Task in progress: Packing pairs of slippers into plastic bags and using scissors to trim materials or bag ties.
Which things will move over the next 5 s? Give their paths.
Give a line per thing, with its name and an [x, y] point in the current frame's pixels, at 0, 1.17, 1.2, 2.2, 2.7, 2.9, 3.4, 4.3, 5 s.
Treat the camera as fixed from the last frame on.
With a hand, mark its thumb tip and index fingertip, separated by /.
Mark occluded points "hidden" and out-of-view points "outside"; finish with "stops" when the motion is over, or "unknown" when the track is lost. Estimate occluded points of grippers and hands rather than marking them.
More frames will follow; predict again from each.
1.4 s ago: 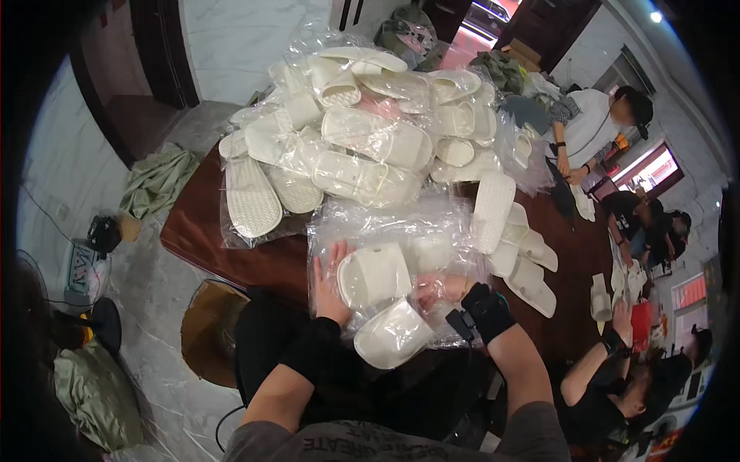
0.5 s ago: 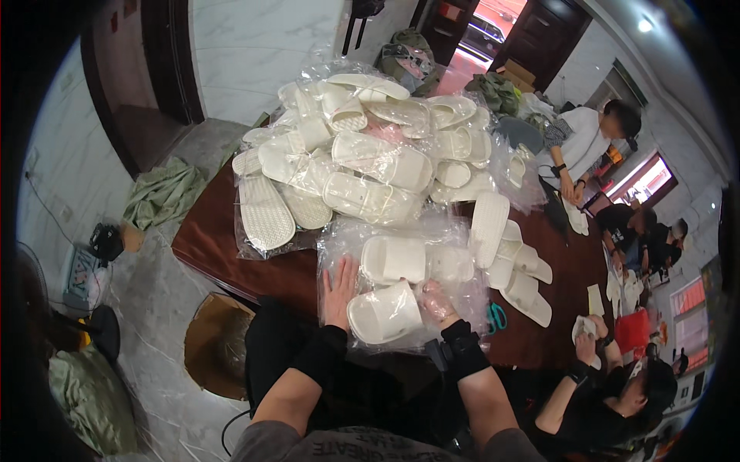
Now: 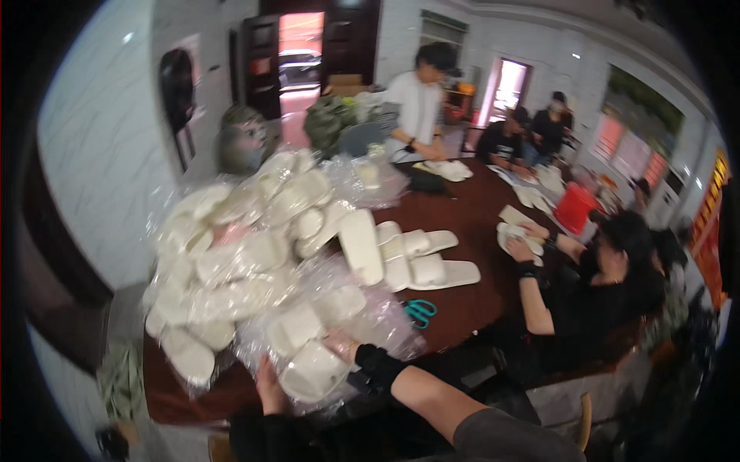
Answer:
pair of white slippers: [314, 343] [384, 305] [392, 303] [473, 290] stops
stack of clear plastic bags: [324, 323] [324, 323] [324, 323] [337, 340] [358, 327] [360, 285] [428, 203] [458, 227] [408, 155]
left hand: [282, 366]/[272, 353] [277, 371]/[268, 355] [279, 369]/[268, 353] [284, 365]/[284, 360] [288, 318]/[290, 315] [294, 291]/[303, 275] [400, 188]/[407, 183] [344, 306]/[336, 291] [341, 338]/[338, 312]
right hand: [318, 344]/[319, 334] [367, 318]/[373, 315] [379, 310]/[384, 307] [384, 344]/[377, 328] [406, 365]/[409, 320] [405, 327]/[429, 278] [430, 272]/[439, 252] [495, 211]/[492, 210] [395, 155]/[402, 151]

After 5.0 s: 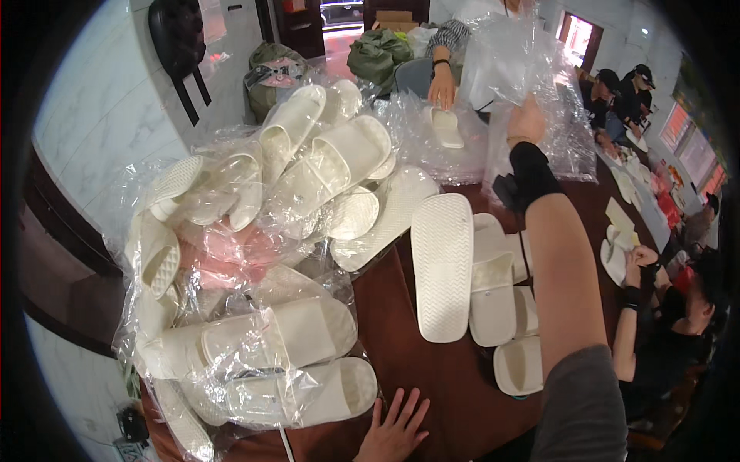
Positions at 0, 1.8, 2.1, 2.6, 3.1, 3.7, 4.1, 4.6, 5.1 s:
stack of clear plastic bags: [532, 104] [470, 142] stops
pair of white slippers: [275, 364] [339, 400] [389, 449] [378, 456] [356, 434] [351, 422] [354, 423] [367, 398] [560, 365]
clear plastic bag: [266, 364] [339, 408] [389, 449] [377, 453] [360, 433] [359, 422] [361, 423] [353, 446] [373, 437]
left hand: [403, 417]/[404, 383] [371, 424]/[366, 413] outside outside [311, 434]/[283, 412] [313, 453]/[289, 437] [313, 455]/[293, 437] [313, 454]/[291, 438] [327, 452]/[295, 436]
right hand: [513, 100]/[525, 96] outside outside outside outside [401, 377]/[410, 363] [395, 373]/[403, 368] [405, 363]/[419, 353] [651, 305]/[651, 308]

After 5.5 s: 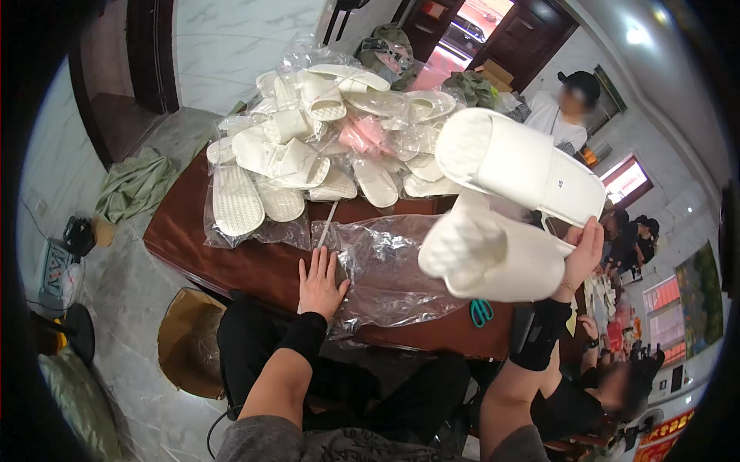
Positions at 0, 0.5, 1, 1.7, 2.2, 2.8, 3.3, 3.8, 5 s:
pair of white slippers: [509, 214] [392, 276] [386, 273] [506, 247] stops
pair of white slippers: [257, 199] [257, 199] [257, 199] [257, 199] [257, 199] [312, 209] [390, 253] [390, 250] [393, 290]
clear plastic bag: [257, 208] [257, 208] [257, 208] [257, 208] [257, 208] [312, 209] [394, 261] [386, 255] [382, 294]
left hand: [349, 280]/[334, 252] [350, 281]/[343, 252] [337, 276]/[334, 252] [346, 279]/[331, 253] [340, 278]/[329, 254] [337, 279]/[332, 262] [344, 283]/[333, 254] [343, 281]/[331, 252] [319, 264]/[320, 253]
right hand: [592, 215]/[581, 221] [450, 261]/[456, 259] [382, 263]/[387, 254] [504, 242]/[515, 235] [260, 247]/[233, 214] [400, 181]/[390, 174] [389, 320]/[380, 316] [412, 248]/[417, 242] [440, 271]/[437, 273]

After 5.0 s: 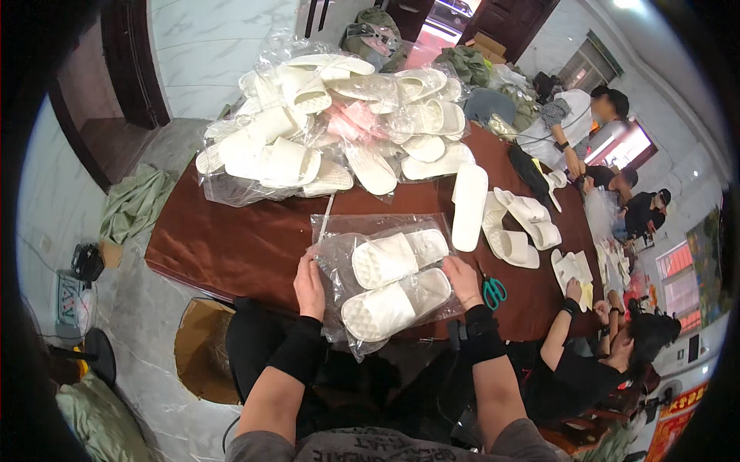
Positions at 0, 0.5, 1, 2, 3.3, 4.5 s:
pair of white slippers: [398, 282] [395, 283] [395, 283] [383, 274] [400, 252] [519, 231]
clear plastic bag: [387, 286] [384, 286] [386, 287] [383, 276] [398, 274] [398, 274]
left hand: [318, 263]/[318, 251] [315, 257]/[322, 256] [327, 246]/[337, 244] [326, 262]/[318, 248] [345, 276]/[332, 248] [341, 223]/[327, 210]
right hand: [446, 257]/[443, 259] [447, 256]/[436, 254] [436, 273]/[425, 273] [398, 269]/[394, 267] [415, 261]/[418, 262] [383, 283]/[386, 258]

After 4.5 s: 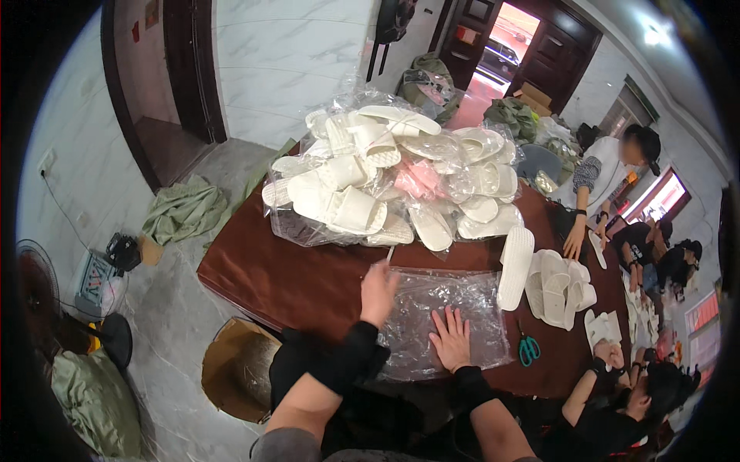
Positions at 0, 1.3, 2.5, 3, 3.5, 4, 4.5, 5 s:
pair of white slippers: [345, 210] [424, 321] [423, 331] [452, 333] [515, 323] [491, 322] [466, 340] [503, 313]
clear plastic bag: [335, 217] [419, 322] [431, 337] [456, 342] [457, 326] [450, 331] stops
left hand: [401, 275]/[388, 261] [385, 260]/[384, 255] [403, 356]/[394, 330] [420, 346]/[416, 317] [422, 342]/[418, 315] unknown
right hand: [431, 334]/[436, 311] [439, 337]/[439, 318] [460, 309]/[467, 308] [493, 305]/[491, 310] [558, 300]/[561, 303] [546, 307]/[544, 312] [467, 351]/[483, 336] [516, 308]/[522, 300]

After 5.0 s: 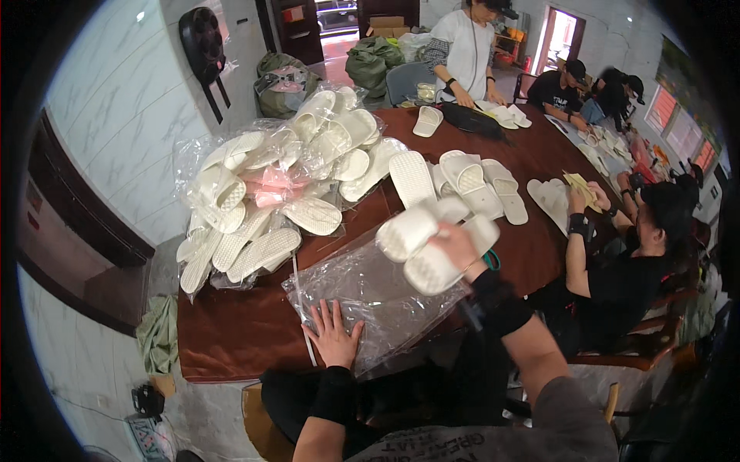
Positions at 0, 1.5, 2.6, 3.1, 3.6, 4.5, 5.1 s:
pair of white slippers: [437, 243] [479, 184] stops
pair of white slippers: [252, 247] [260, 268] [375, 298] [377, 295] [376, 290] [388, 274] [473, 174]
clear plastic bag: [252, 253] [256, 271] [378, 297] stops
left hand: [363, 320]/[337, 300] [224, 259]/[228, 250] [340, 318]/[325, 301] [343, 317]/[325, 299] [346, 319]/[322, 299] unknown
right hand: [429, 238]/[433, 225] [401, 305]/[395, 281] [459, 263]/[456, 255] [415, 291]/[421, 285] [406, 259]/[412, 259] [438, 248]/[441, 253] [507, 161]/[519, 150]

